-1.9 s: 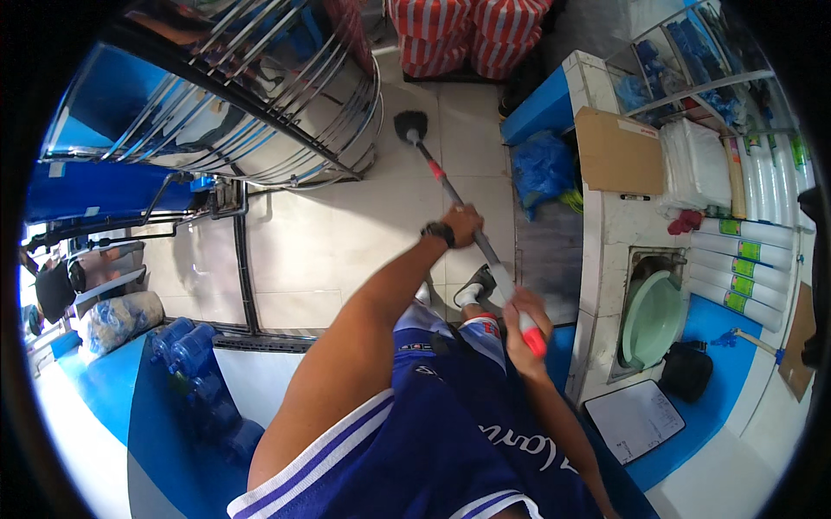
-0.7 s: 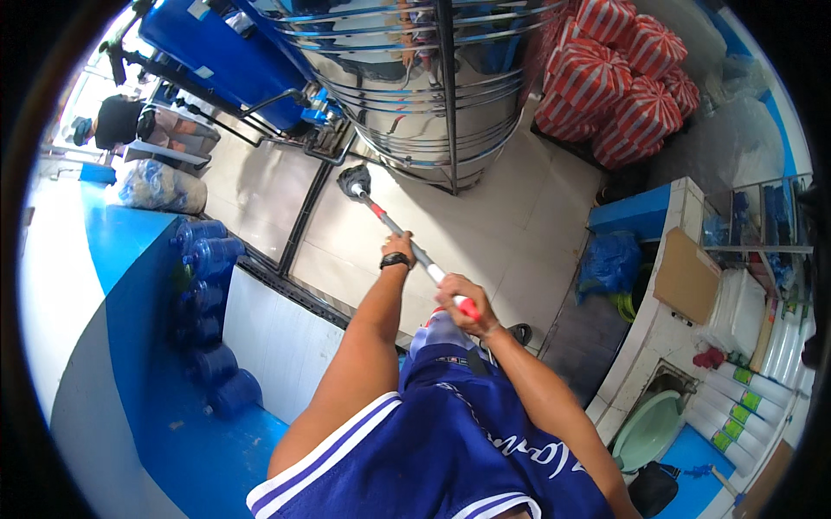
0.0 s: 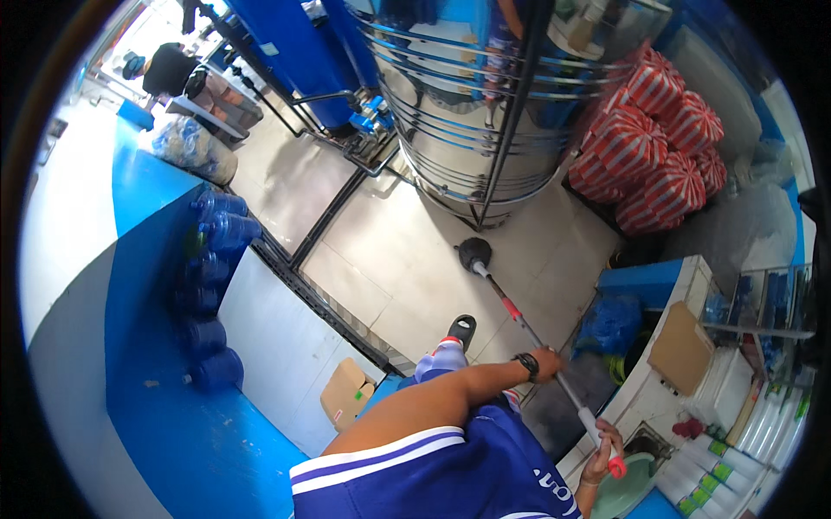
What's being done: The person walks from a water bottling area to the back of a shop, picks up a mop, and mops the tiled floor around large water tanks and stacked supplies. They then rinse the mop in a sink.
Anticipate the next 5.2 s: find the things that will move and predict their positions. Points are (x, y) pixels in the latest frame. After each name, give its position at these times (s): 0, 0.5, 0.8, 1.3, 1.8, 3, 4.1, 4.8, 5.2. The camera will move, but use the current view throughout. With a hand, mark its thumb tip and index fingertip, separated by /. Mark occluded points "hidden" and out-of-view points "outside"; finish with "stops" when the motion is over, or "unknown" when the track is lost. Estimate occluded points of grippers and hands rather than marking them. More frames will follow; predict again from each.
gray mop with red grips: (515, 314) (455, 252) (393, 208) (404, 233) (425, 268) (355, 197) (374, 213) (345, 193) (347, 210)
left hand: (550, 377)/(558, 368) (505, 301)/(507, 285) (443, 290)/(436, 282) (455, 345)/(447, 338) (505, 312)/(506, 294) (419, 251)/(422, 246) (436, 275)/(441, 269) (413, 247)/(411, 246) (421, 254)/(422, 252)
right hand: (608, 439)/(600, 437) (558, 346)/(551, 342) (482, 260)/(481, 254) (515, 302)/(513, 295) (540, 353)/(538, 347) (411, 282)/(413, 263) (437, 314)/(434, 301) (383, 281)/(378, 265) (403, 283)/(398, 274)

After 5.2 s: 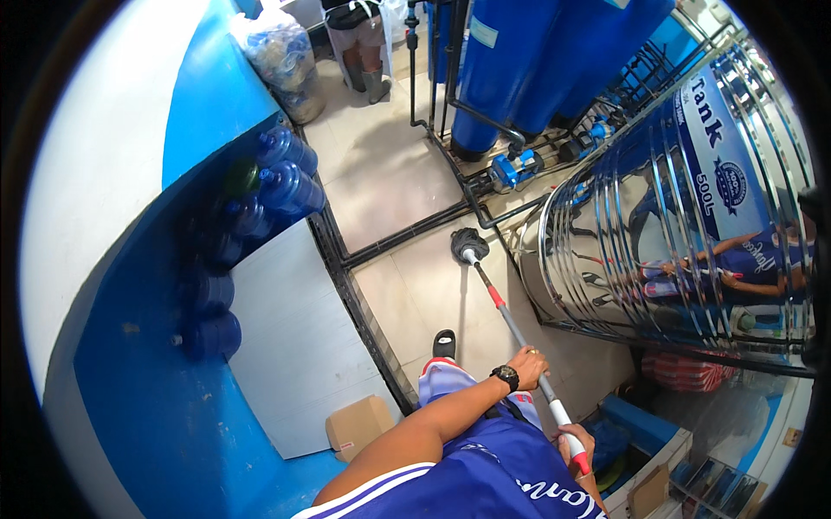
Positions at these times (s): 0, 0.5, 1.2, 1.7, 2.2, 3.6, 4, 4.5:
gray mop with red grips: (499, 301) (476, 288) (414, 335) (525, 319) (558, 346) (454, 368) (520, 402) (512, 424)
left hand: (540, 376)/(540, 373) (527, 352)/(521, 352) (468, 361)/(457, 366) (563, 355)/(550, 352) (573, 406)/(565, 397) (500, 398)/(501, 396) (558, 463)/(557, 456) (561, 465)/(552, 462)
right hand: (560, 436)/(561, 428) (546, 419)/(546, 409) (507, 429)/(502, 421) (589, 421)/(591, 416) (588, 466)/(593, 459) (549, 459)/(549, 452) outside/(581, 513) outside/(588, 518)

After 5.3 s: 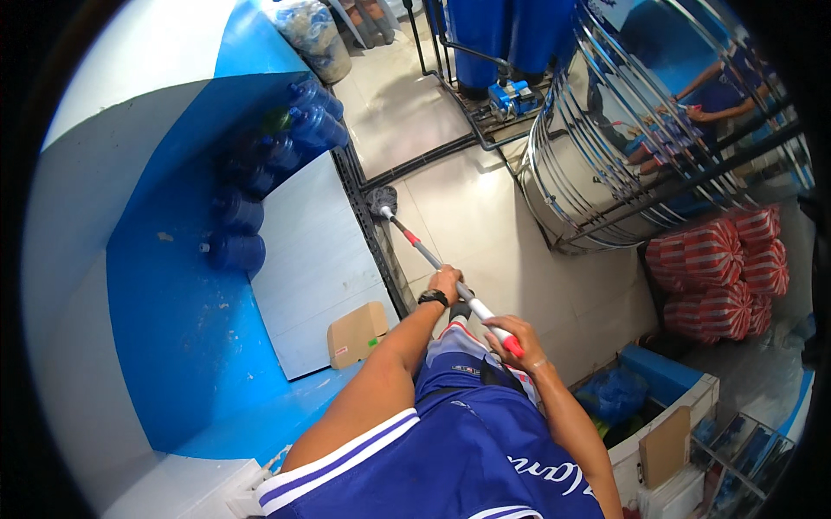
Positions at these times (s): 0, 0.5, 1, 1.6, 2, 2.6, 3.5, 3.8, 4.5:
gray mop with red grips: (414, 241) (542, 336) (534, 294) (514, 181) (559, 268) (560, 275) (526, 207) (551, 282) (524, 251)
left hand: (464, 286)/(460, 282) (572, 401)/(578, 396) (547, 359)/(552, 355) (510, 245)/(517, 225) (542, 355)/(560, 345) (552, 348)/(556, 347) (502, 275)/(515, 265) (540, 370)/(548, 357) (515, 321)/(518, 316)
right hand: (488, 334)/(487, 323) (612, 462)/(617, 454) (571, 425)/(574, 421) (528, 287)/(535, 276) (574, 409)/(581, 406) (595, 410)/(595, 405) (525, 333)/(538, 323) (583, 430)/(597, 425) (582, 378)/(573, 379)

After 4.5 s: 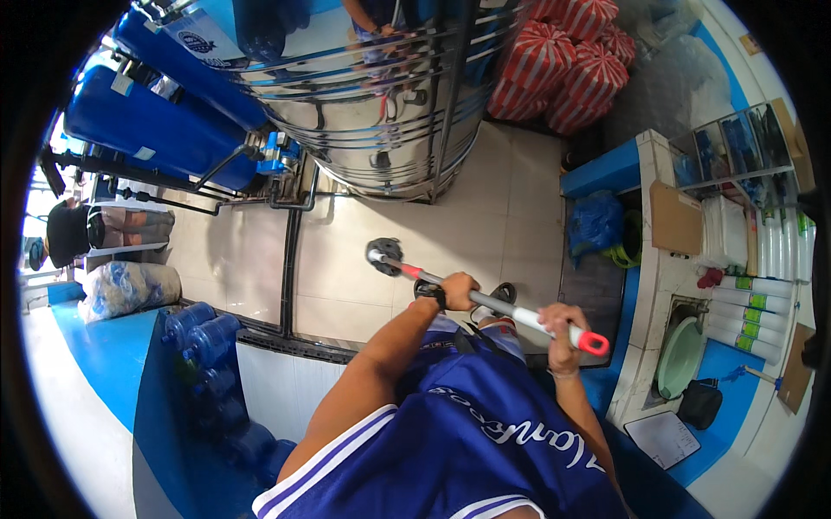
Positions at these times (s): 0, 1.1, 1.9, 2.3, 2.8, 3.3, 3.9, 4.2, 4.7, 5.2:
gray mop with red grips: (414, 272) (414, 284) (515, 296) (615, 309) (603, 308) (609, 301) (621, 359) (704, 368) (774, 440) (768, 426)
left hand: (473, 304)/(469, 298) (481, 311)/(481, 302) (538, 320)/(528, 316) (611, 354)/(597, 344) (582, 367)/(583, 358) (578, 360)/(577, 350) (631, 385)/(631, 378) (746, 387)/(744, 381) (753, 373)/(752, 370) (739, 403)/(736, 394)
right hand: (558, 319)/(553, 323) (573, 319)/(564, 325) (629, 347)/(627, 350) (667, 382)/(668, 387) (654, 415)/(642, 418) (623, 416)/(616, 417) (615, 419)/(625, 423) (617, 367)/(633, 375) (779, 421)/(780, 427) unknown

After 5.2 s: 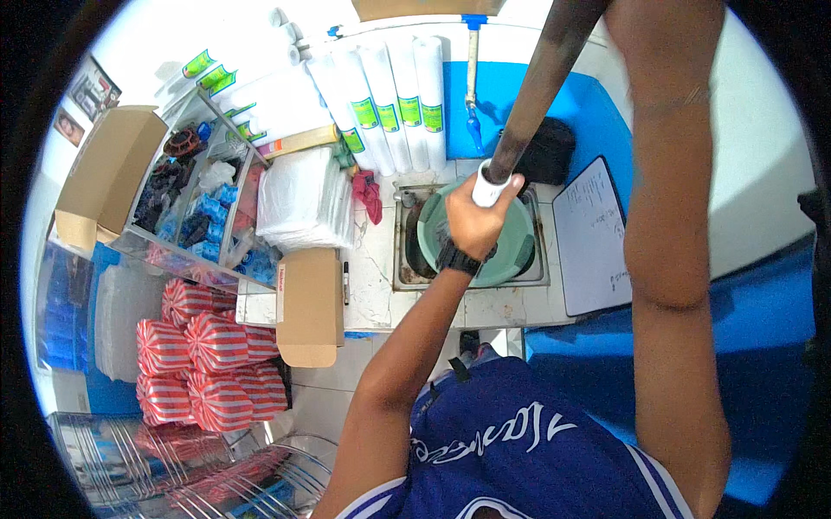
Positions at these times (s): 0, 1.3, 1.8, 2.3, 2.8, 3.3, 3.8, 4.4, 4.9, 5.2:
gray mop with red grips: (558, 52) (578, 110) (612, 137) (599, 100) (587, 84) (584, 114) (597, 66) (543, 91) (531, 109) (547, 125)
left hand: (519, 183)/(503, 183) (547, 163)/(550, 149) (585, 186)/(584, 163) (589, 153)/(581, 135) (588, 152)/(587, 131) (570, 152)/(554, 141) (583, 131)/(579, 126) (534, 134)/(530, 121) (533, 149)/(521, 143) (543, 176)/(540, 164)

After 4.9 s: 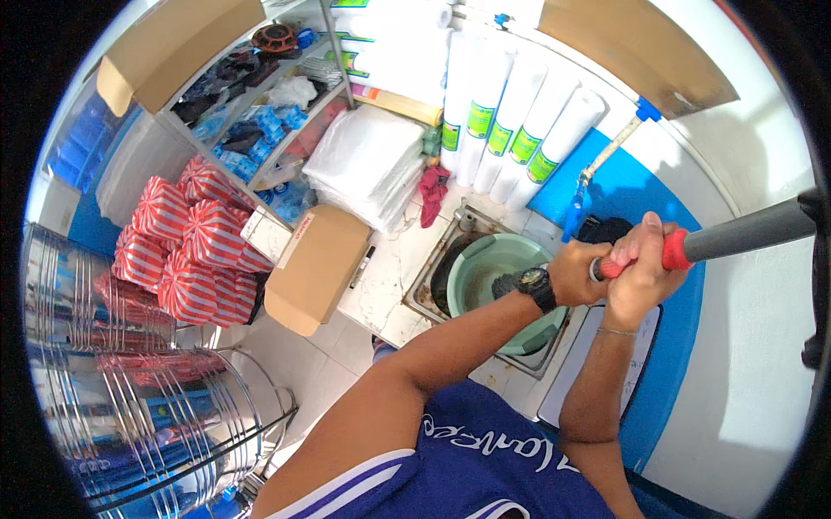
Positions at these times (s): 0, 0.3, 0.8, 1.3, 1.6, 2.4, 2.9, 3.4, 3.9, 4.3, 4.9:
gray mop with red grips: (647, 257) (651, 292) (635, 283) (603, 255) (612, 248) (652, 254) (648, 247) (640, 271) (529, 219) (611, 229) (662, 251)
light green plastic basin: (506, 293) (506, 293) (506, 293) (506, 293) (506, 293) (506, 293) (507, 293) (520, 301) (537, 299) (496, 284) (507, 293)
left hand: (618, 285)/(611, 269) (608, 318)/(613, 303) (606, 300)/(603, 282) (586, 277)/(580, 254) (591, 283)/(586, 251) (385, 343)/(382, 338) (512, 360)/(520, 343) (514, 348)/(520, 328) (504, 326)/(503, 304) (511, 338)/(522, 318) (489, 354)/(497, 344)
right hand: (648, 214)/(649, 238) (644, 271)/(653, 288) (628, 250)/(634, 271) (601, 221)/(600, 238) (611, 222)/(607, 239) (659, 224)/(658, 236) (651, 212)/(651, 229) (635, 219)/(640, 239) (488, 173)/(510, 200) (586, 184)/(595, 212) (670, 222)/(665, 236)

